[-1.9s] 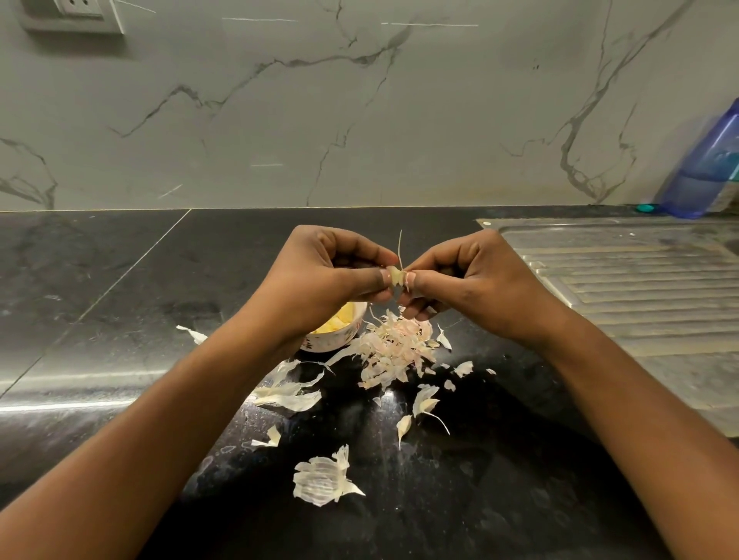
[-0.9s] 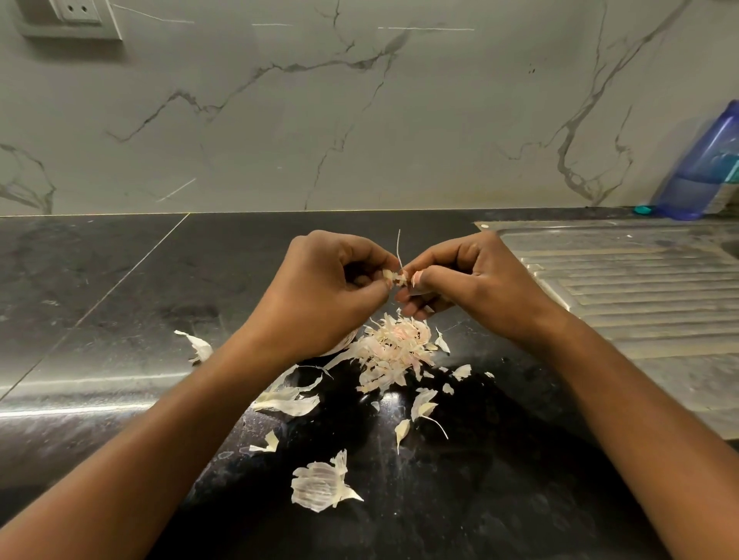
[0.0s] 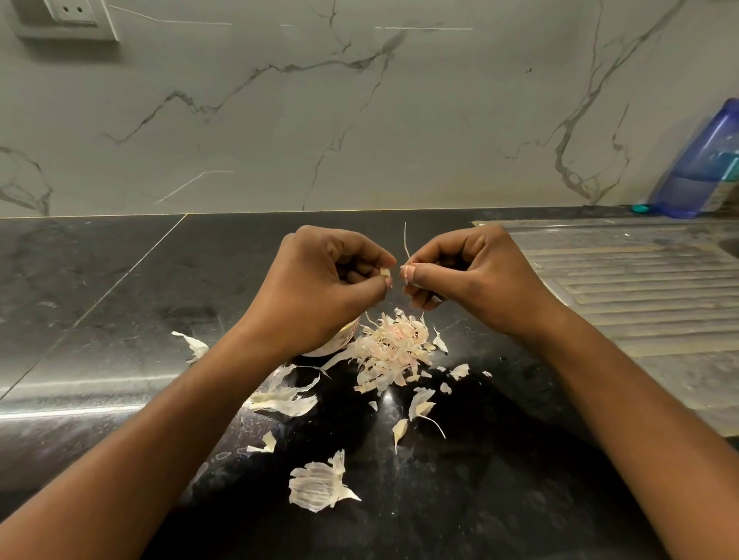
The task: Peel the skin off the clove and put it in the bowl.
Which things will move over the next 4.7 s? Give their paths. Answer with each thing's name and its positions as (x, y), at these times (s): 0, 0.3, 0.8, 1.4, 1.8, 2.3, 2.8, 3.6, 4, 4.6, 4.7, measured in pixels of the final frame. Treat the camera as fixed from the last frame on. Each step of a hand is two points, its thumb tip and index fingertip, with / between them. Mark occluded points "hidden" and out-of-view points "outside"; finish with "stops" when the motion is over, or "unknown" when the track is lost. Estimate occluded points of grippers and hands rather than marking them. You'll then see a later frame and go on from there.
small garlic clove: (386, 272) (359, 277) hidden hidden hidden hidden hidden hidden hidden hidden hidden
garlic clove with long curved tip: (424, 409) (424, 409) (424, 409) (428, 405) (414, 347) (398, 282) (405, 277) (401, 273) (400, 281) stops
left hand: (383, 277)/(389, 262) (355, 271)/(360, 273) (349, 296)/(346, 294) (434, 418)/(452, 407) (408, 313)/(409, 310) (381, 278)/(379, 270) (406, 295)/(394, 284) (396, 284)/(398, 274) (396, 289)/(402, 283) (393, 292)/(397, 285) (394, 295)/(397, 289)
right hand: (413, 273)/(411, 278) (405, 277)/(407, 304) (400, 309)/(407, 321) (407, 290)/(412, 316) (420, 312)/(416, 301) (417, 298)/(408, 280) (418, 283)/(408, 274) (417, 280)/(406, 275) (413, 281)/(407, 282) stops

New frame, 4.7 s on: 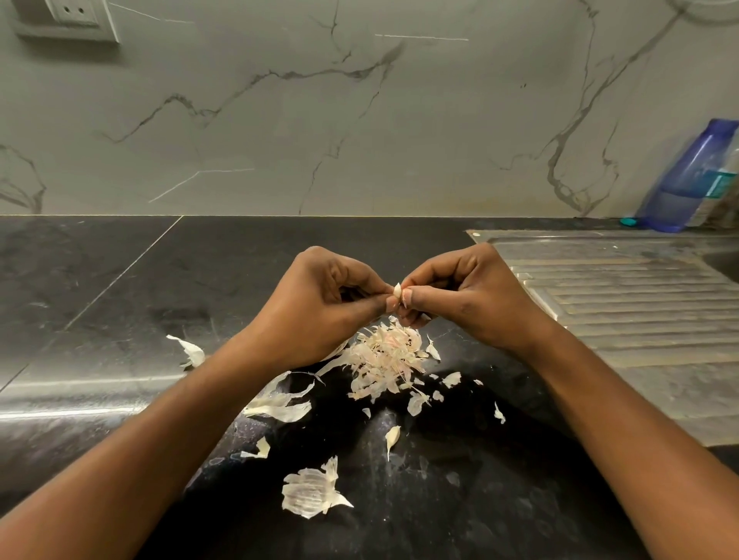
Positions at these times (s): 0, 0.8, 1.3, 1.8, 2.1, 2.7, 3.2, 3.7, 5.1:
left hand: (389, 304)/(392, 298) (383, 298)/(390, 293) (385, 302)/(391, 298) (381, 303)/(389, 300) (383, 303)/(390, 300) (383, 304)/(390, 303) (380, 302)/(390, 299) (383, 302)/(389, 300) (380, 287)/(389, 292)

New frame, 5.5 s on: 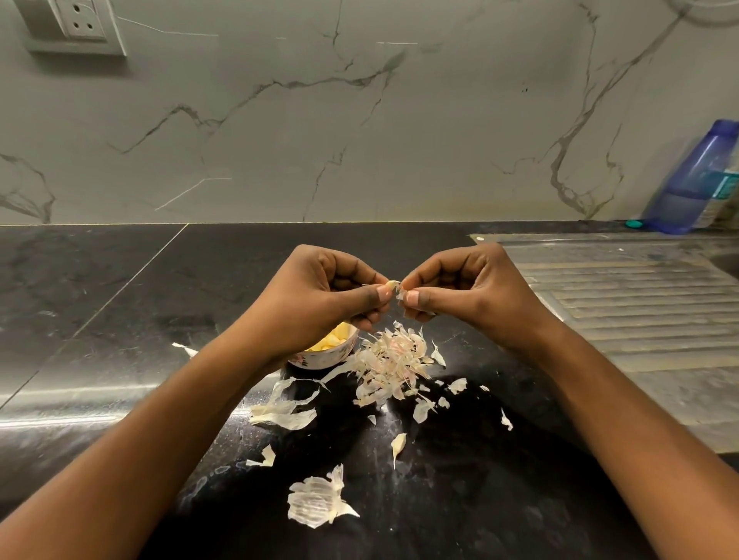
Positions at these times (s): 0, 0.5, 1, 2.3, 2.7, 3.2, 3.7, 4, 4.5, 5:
garlic clove with long curved tip: (393, 286) (395, 300) (398, 283) (396, 286) (392, 279) (394, 286) (394, 281) (396, 281) (395, 286) (350, 280)
left hand: (380, 296)/(385, 292) (387, 306)/(387, 308) (383, 290)/(391, 290) (389, 288)/(390, 282) (382, 278)/(382, 277) (386, 288)/(390, 283) (384, 285)/(390, 282) (387, 288)/(389, 280) (387, 294)/(390, 281) (347, 280)/(345, 279)
right hand: (413, 297)/(409, 290) (409, 297)/(403, 296) (419, 282)/(410, 284) (415, 285)/(406, 287) (419, 282)/(416, 280) (406, 295)/(399, 290) (418, 288)/(418, 298) (420, 270)/(416, 298) (412, 292)/(406, 294) (422, 295)/(408, 311)

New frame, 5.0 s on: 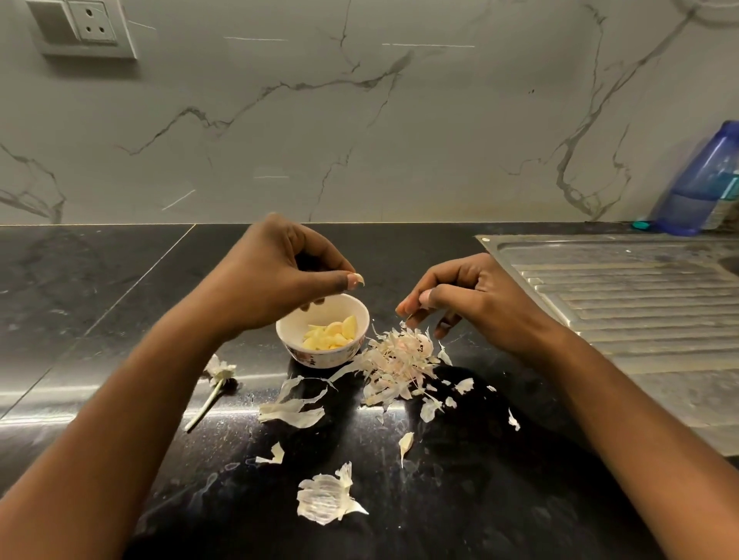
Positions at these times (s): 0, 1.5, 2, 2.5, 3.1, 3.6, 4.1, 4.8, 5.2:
slender garlic clove with straight tip: (405, 443) hidden hidden hidden (407, 311) (403, 295) (403, 280) (403, 290) (407, 290)
left hand: (355, 280)/(352, 279) (422, 442)/(434, 436) (384, 357)/(394, 351) (389, 328)/(397, 320) (391, 312)/(397, 301) (388, 303)/(392, 289) (390, 285)/(393, 275) (394, 297)/(400, 282) (394, 296)/(401, 282)
right hand: (429, 295)/(415, 311) (416, 305)/(409, 300) (419, 318)/(410, 297) (420, 326)/(407, 309) (414, 324)/(406, 305) (419, 305)/(408, 295) (419, 295)/(407, 290) (417, 288)/(408, 294) (419, 289)/(409, 292)

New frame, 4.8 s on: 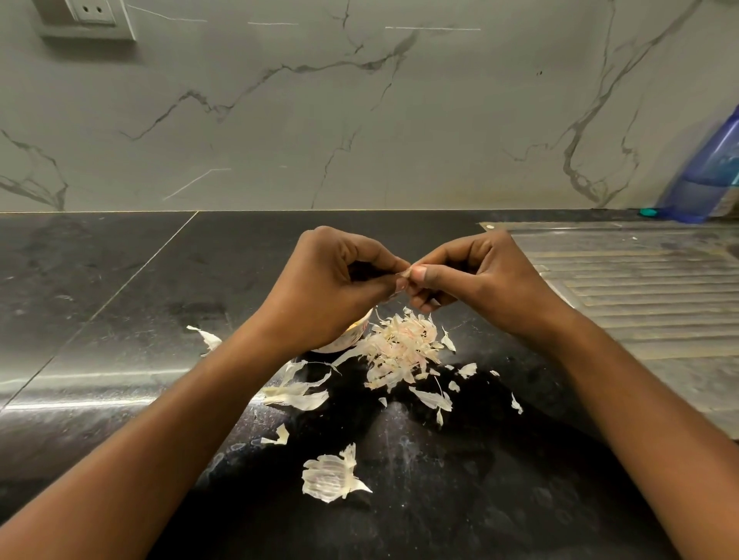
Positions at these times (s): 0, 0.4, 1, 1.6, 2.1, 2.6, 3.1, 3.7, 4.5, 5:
slender garlic clove with straight tip: (406, 275) (411, 275) (411, 257) (404, 263) (401, 260) (404, 273) (402, 270) (405, 272) (404, 270) (397, 263)
left hand: (398, 282)/(404, 266) (398, 280)/(405, 267) (395, 267)/(405, 250) (393, 273)/(403, 261) (390, 277)/(398, 260) (396, 284)/(399, 272) (391, 282)/(394, 274) (392, 284)/(396, 276) (394, 284)/(403, 260) (389, 272)/(390, 257)
right hand: (420, 273)/(412, 279) (423, 273)/(413, 277) (421, 259)/(414, 268) (418, 267)/(412, 272) (418, 272)/(418, 264) (415, 272)/(412, 275) (419, 276)/(408, 273) (415, 273)/(411, 274) (415, 272)/(412, 274) (423, 264)/(419, 269)

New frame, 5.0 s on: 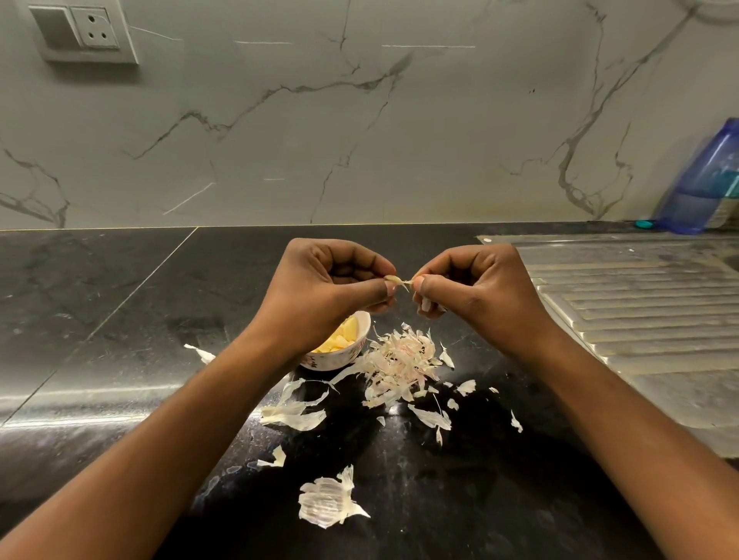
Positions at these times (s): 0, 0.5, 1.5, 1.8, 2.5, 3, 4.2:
slender garlic clove with straight tip: (394, 281) (393, 275) (404, 281) (404, 273) (401, 278) (395, 276) (398, 300)
left hand: (386, 290)/(386, 275) (383, 289)/(385, 271) (394, 298)/(394, 281) (389, 288)/(381, 271) (390, 291)/(394, 276) (380, 279)/(387, 269) (386, 299)/(392, 294)

